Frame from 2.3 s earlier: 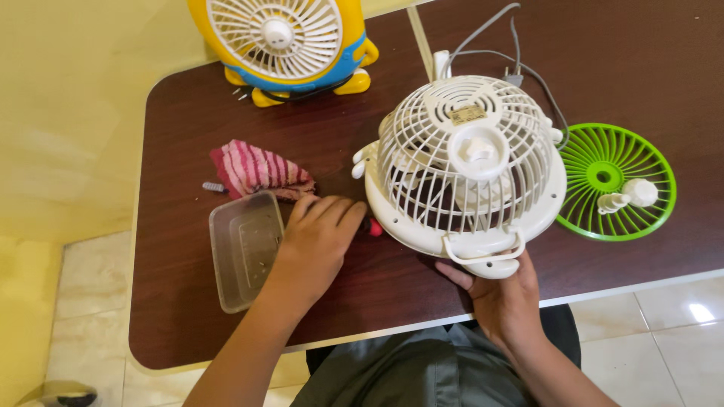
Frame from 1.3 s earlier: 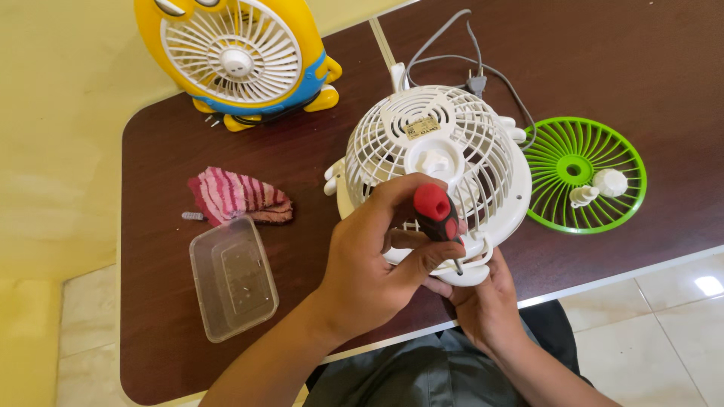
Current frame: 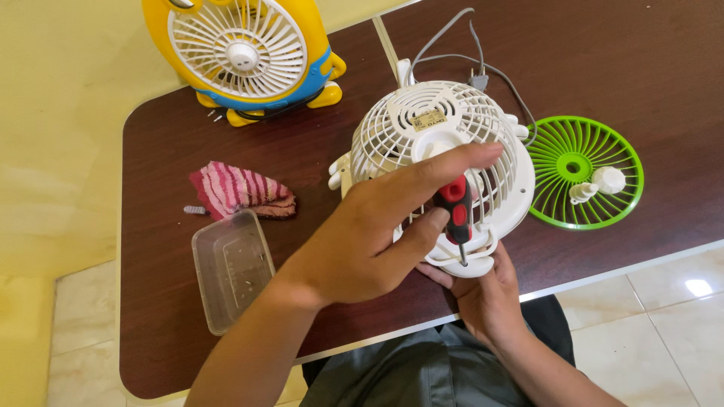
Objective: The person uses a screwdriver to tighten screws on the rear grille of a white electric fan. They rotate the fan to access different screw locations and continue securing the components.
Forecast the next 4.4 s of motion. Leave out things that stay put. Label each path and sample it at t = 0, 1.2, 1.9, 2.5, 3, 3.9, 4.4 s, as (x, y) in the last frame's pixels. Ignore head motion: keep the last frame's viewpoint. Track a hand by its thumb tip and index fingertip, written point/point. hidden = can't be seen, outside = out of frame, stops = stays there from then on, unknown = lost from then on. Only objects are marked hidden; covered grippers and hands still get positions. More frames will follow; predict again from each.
red and black screwdriver: (457, 213) (453, 219) (465, 219) (416, 238) (353, 263) (430, 243) (426, 242)
left hand: (443, 220)/(473, 161) (476, 229)/(472, 177) (480, 233)/(479, 190) (442, 253)/(445, 227) (440, 271)/(447, 255) (446, 244)/(441, 228) (443, 241)/(439, 227)
right hand: (476, 249)/(465, 218) (486, 248)/(467, 215) (481, 244)/(470, 218) (485, 248)/(474, 221) (485, 250)/(473, 222) (500, 255)/(499, 233) (477, 264)/(476, 245)

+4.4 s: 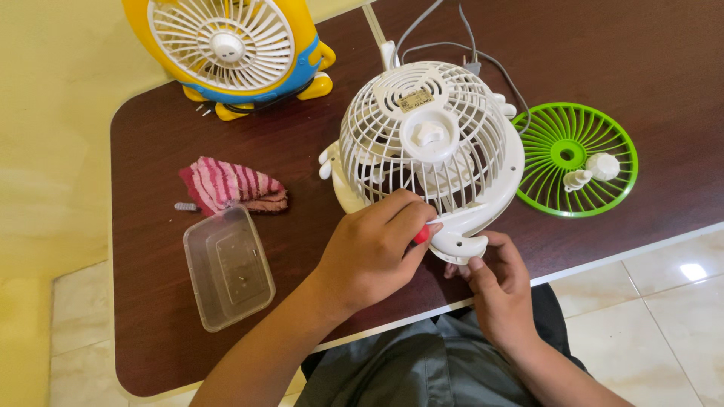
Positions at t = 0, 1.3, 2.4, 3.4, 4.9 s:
white electric fan: (427, 154) (424, 162) (432, 168) (436, 168) (430, 169)
red and black screwdriver: (417, 235) (420, 243) (252, 172) (288, 157) (283, 171)
left hand: (435, 234)/(430, 220) (435, 243)/(431, 227) (258, 154)/(234, 141) (291, 159)/(284, 108) (282, 172)/(283, 122)
right hand: (471, 258)/(470, 239) (467, 260)/(471, 219) (490, 250)/(487, 221) (491, 250)/(490, 230) (505, 228)/(493, 211)

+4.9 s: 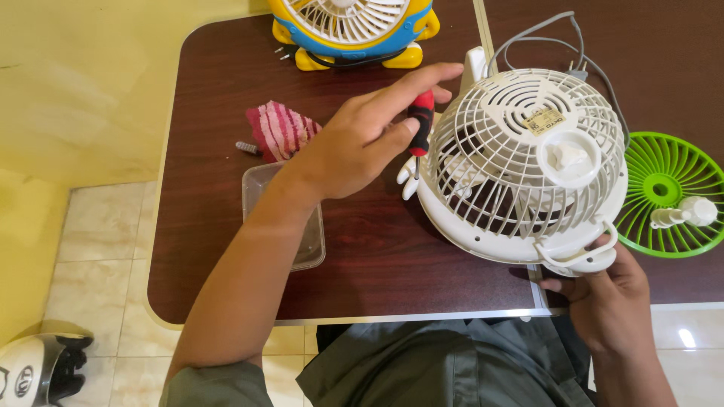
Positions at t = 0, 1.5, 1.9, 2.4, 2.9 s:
white electric fan: (521, 170) (527, 163) (528, 161) (531, 166) (541, 163)
red and black screwdriver: (420, 130) (413, 134) (389, 132) (415, 238) (434, 236)
left hand: (413, 130)/(445, 75) (418, 140)/(436, 95) (413, 144)/(404, 118) (464, 250)/(475, 230) (482, 257)/(491, 238)
right hand: (592, 250)/(581, 229) (615, 238)/(585, 228) (618, 240)/(585, 229) (619, 242)/(586, 231) (635, 239)/(648, 213)

